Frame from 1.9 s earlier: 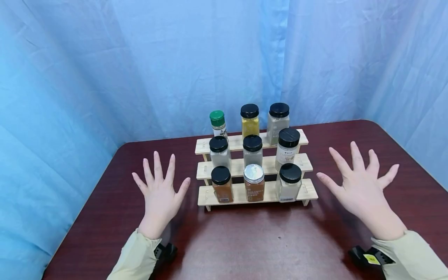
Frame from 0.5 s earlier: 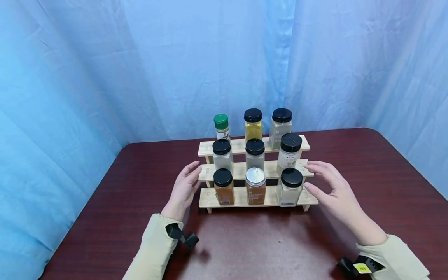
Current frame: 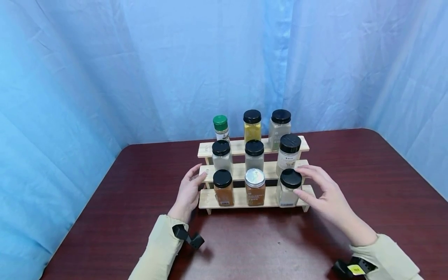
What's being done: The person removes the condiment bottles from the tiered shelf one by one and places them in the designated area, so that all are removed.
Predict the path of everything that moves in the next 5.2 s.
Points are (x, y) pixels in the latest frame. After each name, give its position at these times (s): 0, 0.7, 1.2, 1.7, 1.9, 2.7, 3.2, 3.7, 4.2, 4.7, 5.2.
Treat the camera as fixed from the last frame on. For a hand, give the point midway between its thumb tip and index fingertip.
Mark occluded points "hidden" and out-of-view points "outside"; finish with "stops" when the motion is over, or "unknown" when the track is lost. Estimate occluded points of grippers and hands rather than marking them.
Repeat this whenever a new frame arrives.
black-lidded square jar of off-white powder: (289, 188) (289, 188) (289, 188) (289, 188) (289, 188) (299, 185) (323, 175) (334, 168) (328, 163) (325, 159) (323, 156)
right hand: (297, 181) (291, 183) (291, 183) (292, 183) (293, 183) (304, 181) (330, 172) (341, 165) (334, 159) (330, 154) (328, 151)

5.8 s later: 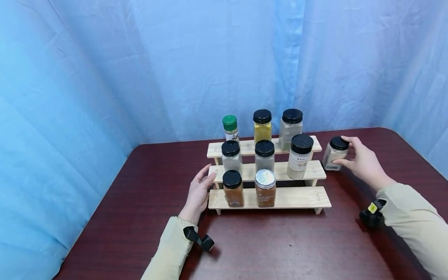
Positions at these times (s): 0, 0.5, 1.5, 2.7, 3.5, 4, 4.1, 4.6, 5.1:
right hand: (341, 149) (340, 149) (347, 152) (303, 182) (282, 185) (273, 188) stops

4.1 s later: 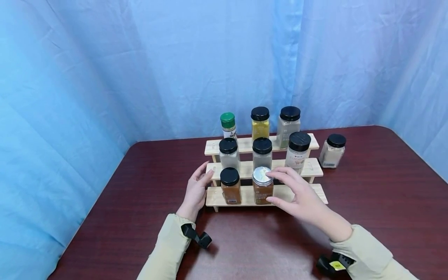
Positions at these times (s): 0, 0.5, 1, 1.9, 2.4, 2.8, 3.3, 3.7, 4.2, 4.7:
silver-lidded jar of brown spice: (263, 186) (263, 186) (263, 186) (263, 187) (263, 188) (264, 188) (272, 191) (280, 195) (298, 195) (318, 192)
right hand: (270, 186) (269, 186) (269, 186) (269, 185) (269, 186) (270, 187) (277, 190) (286, 194) (305, 195) (327, 190)

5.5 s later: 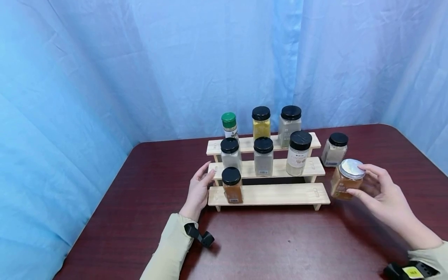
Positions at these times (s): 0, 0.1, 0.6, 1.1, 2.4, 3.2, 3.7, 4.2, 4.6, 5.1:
silver-lidded jar of brown spice: (347, 180) (351, 178) (362, 169) (363, 164) (363, 155) (361, 151) stops
right hand: (357, 176) (359, 176) (370, 165) (371, 158) (371, 151) (368, 147) (369, 147) (370, 147) (373, 144) (374, 148)

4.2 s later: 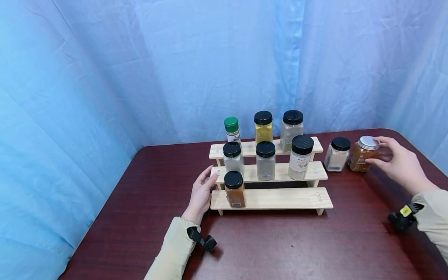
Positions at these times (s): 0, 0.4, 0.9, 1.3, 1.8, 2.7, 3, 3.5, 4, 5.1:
right hand: (373, 151) (376, 148) (377, 152) (369, 158) (329, 178) (267, 194) (254, 188) (238, 186) stops

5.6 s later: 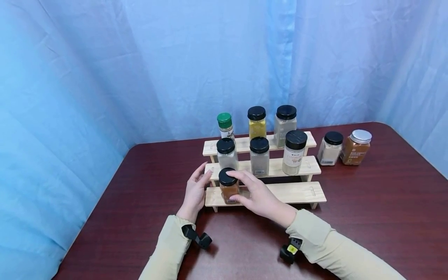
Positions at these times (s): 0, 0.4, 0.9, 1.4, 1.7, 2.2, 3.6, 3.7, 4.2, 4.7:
black-lidded jar of brown spice: (230, 186) (234, 187) (247, 188) (267, 193) (284, 191) (309, 188) (361, 180) (363, 180) (378, 178) (386, 175)
right hand: (232, 185) (237, 185) (250, 187) (270, 192) (286, 191) (312, 187) (366, 178) (368, 177) (383, 170) (393, 167)

